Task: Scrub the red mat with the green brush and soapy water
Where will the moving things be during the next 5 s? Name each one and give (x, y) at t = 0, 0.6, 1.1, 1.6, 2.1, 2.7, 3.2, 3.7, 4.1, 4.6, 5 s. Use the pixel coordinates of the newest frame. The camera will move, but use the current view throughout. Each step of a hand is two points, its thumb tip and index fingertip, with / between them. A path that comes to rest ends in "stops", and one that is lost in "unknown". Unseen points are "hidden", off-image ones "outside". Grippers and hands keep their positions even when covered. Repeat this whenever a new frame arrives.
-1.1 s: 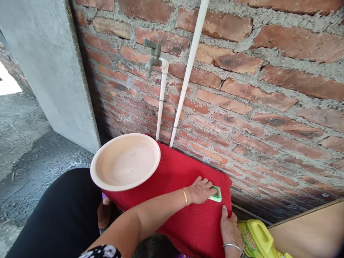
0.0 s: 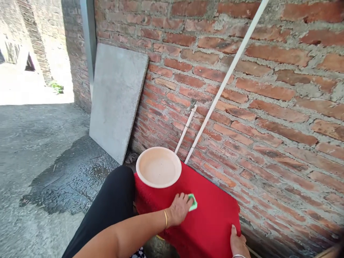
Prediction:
green scrub brush: (191, 202) (190, 220) (186, 223) (188, 208) (187, 200) (188, 206) (183, 202) (186, 197) (194, 210) (200, 221) (205, 232)
left hand: (185, 206)/(191, 198) (183, 228)/(191, 214) (178, 230)/(186, 218) (182, 215)/(188, 205) (184, 208)/(189, 197) (182, 213)/(188, 202) (179, 213)/(184, 201) (183, 204)/(188, 196) (190, 217)/(196, 209) (195, 227)/(201, 218) (199, 240)/(206, 227)

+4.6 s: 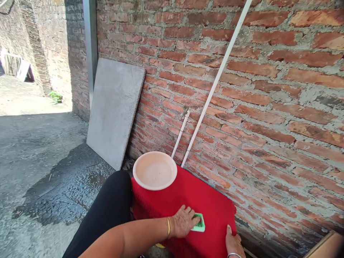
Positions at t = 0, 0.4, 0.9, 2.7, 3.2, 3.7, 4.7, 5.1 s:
green scrub brush: (197, 222) (202, 233) (194, 226) hidden (186, 229) (188, 217) (183, 194) (200, 229)
left hand: (192, 229)/(198, 219) (196, 241)/(203, 228) (188, 232)/(195, 222) unknown
right hand: (231, 224)/(235, 237) (230, 224)/(235, 237) (231, 225)/(234, 237) (231, 247)/(237, 252) stops

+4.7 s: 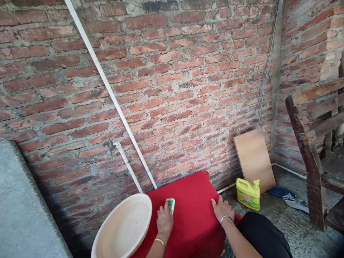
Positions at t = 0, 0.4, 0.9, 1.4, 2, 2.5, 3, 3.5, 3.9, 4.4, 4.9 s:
green scrub brush: (169, 207) (196, 214) (196, 215) (191, 218) (178, 214) (172, 209) (176, 198) (172, 202) (169, 205) (174, 210) (177, 217)
left hand: (168, 211)/(168, 202) (190, 225)/(187, 207) (169, 244)/(168, 225) (171, 244)/(168, 224) (174, 255)/(167, 226) (174, 254)/(167, 226) (174, 257)/(167, 228) stops
right hand: (214, 199)/(220, 197) (214, 198)/(221, 197) (211, 200)/(211, 190) (195, 222)/(188, 212) (182, 215)/(180, 207) (175, 212)/(174, 204) (176, 204)/(176, 197) unknown

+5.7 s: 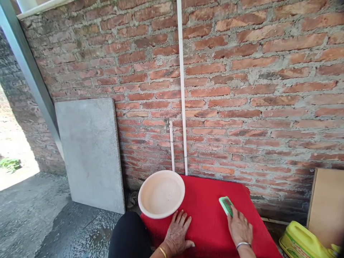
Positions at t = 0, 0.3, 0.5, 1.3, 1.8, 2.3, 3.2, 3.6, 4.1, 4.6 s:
green scrub brush: (227, 208) (204, 207) (209, 206) (227, 210) (228, 210) (225, 210) (202, 214) (208, 213) (211, 210) (227, 197)
right hand: (229, 214)/(230, 207) (209, 215)/(208, 206) (214, 213)/(213, 205) (227, 215)/(228, 211) (229, 215)/(230, 210) (224, 215)/(223, 206) (209, 222)/(205, 212) (212, 220)/(210, 211) (215, 216)/(213, 208) (225, 199)/(227, 195)

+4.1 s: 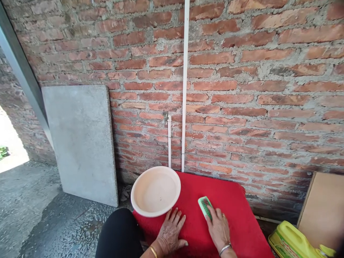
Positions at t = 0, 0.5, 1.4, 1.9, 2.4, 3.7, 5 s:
green scrub brush: (206, 209) (223, 196) (222, 194) (218, 194) (190, 196) (200, 209) (218, 220)
right hand: (210, 214)/(208, 207) (221, 198)/(223, 194) (221, 194)/(223, 191) (219, 197)/(221, 193) (195, 200)/(194, 194) (206, 212)/(203, 205) (224, 228)/(221, 217)

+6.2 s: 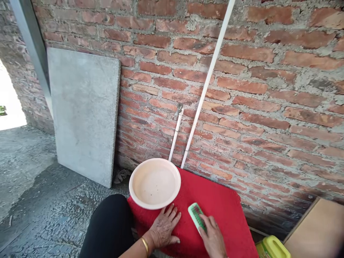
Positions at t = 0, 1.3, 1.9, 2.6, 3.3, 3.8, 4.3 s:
green scrub brush: (198, 217) (189, 186) (208, 185) (218, 189) (189, 183) (223, 193) (200, 184)
left hand: (179, 245)/(181, 213) (181, 242)/(180, 217) (181, 239)/(182, 214) (181, 238)/(182, 214) (179, 237)/(181, 214) stops
right hand: (204, 225)/(201, 215) (190, 191)/(190, 185) (209, 188)/(211, 184) (218, 192)/(219, 187) (193, 188)/(192, 181) (221, 195)/(221, 190) (203, 190)/(203, 184)

